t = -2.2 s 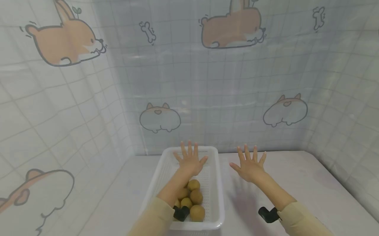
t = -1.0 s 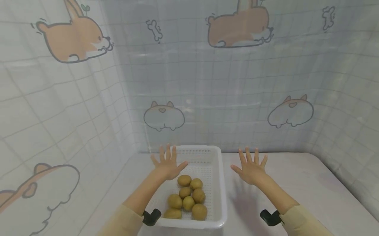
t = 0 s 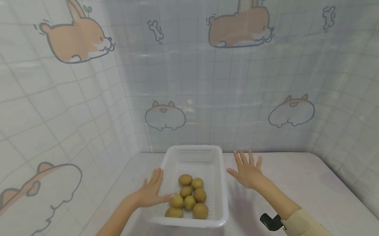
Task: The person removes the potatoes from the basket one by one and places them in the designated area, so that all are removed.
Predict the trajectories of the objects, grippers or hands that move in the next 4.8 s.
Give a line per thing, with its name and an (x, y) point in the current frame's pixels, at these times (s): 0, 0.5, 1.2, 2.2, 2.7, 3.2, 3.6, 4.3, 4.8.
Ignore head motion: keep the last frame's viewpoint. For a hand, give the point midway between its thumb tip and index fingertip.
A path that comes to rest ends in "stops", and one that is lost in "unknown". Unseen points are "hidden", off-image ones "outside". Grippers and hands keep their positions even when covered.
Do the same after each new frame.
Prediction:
left hand: (161, 183) (159, 198) (158, 201) stops
right hand: (227, 161) (224, 166) (210, 170) (188, 167) (174, 164) (168, 163) (169, 169) (175, 183) (177, 183)

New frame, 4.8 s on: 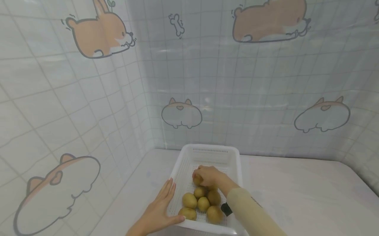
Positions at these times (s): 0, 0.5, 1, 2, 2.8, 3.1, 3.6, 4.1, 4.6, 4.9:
brownish-yellow potato: (198, 179) (199, 179) (197, 175) (210, 152) (231, 146) (240, 144) (251, 142) (261, 141) (274, 143) (279, 145)
right hand: (192, 183) (193, 181) (192, 178) (204, 154) (225, 148) (234, 146) (246, 144) (256, 143) (269, 146) (274, 147)

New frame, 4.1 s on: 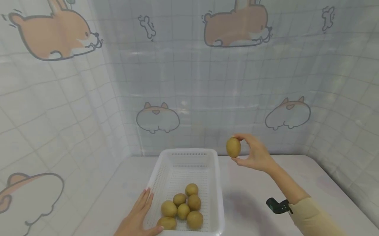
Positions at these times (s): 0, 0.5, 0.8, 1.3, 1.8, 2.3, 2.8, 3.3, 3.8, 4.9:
brownish-yellow potato: (233, 147) (246, 149) (251, 150) (250, 157) (242, 172) (240, 176) (239, 176) (238, 179) stops
right hand: (230, 149) (242, 151) (248, 152) (246, 159) (237, 174) (235, 179) (235, 177) (241, 170) (241, 163) (202, 165)

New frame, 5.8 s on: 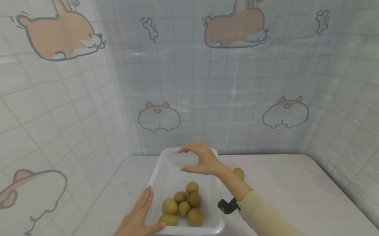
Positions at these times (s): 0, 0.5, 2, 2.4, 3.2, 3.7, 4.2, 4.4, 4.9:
pale yellow potato: (170, 206) (170, 206) (170, 206) (171, 204) (168, 185) (167, 168) (172, 161) (178, 160) (191, 157)
right hand: (175, 163) (164, 171) (163, 207) (165, 210) (162, 188) (162, 171) (166, 164) (172, 162) (186, 158)

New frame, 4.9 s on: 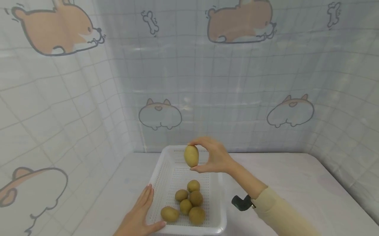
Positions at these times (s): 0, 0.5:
pale yellow potato: (191, 156) (206, 155)
right hand: (185, 158) (200, 157)

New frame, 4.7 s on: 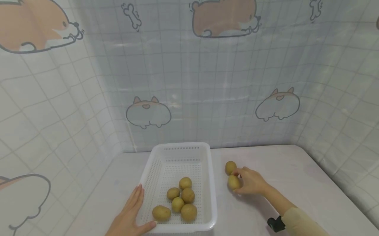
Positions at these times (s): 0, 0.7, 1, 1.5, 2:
right hand: (229, 185) (228, 184) (232, 182) (228, 168) (212, 166)

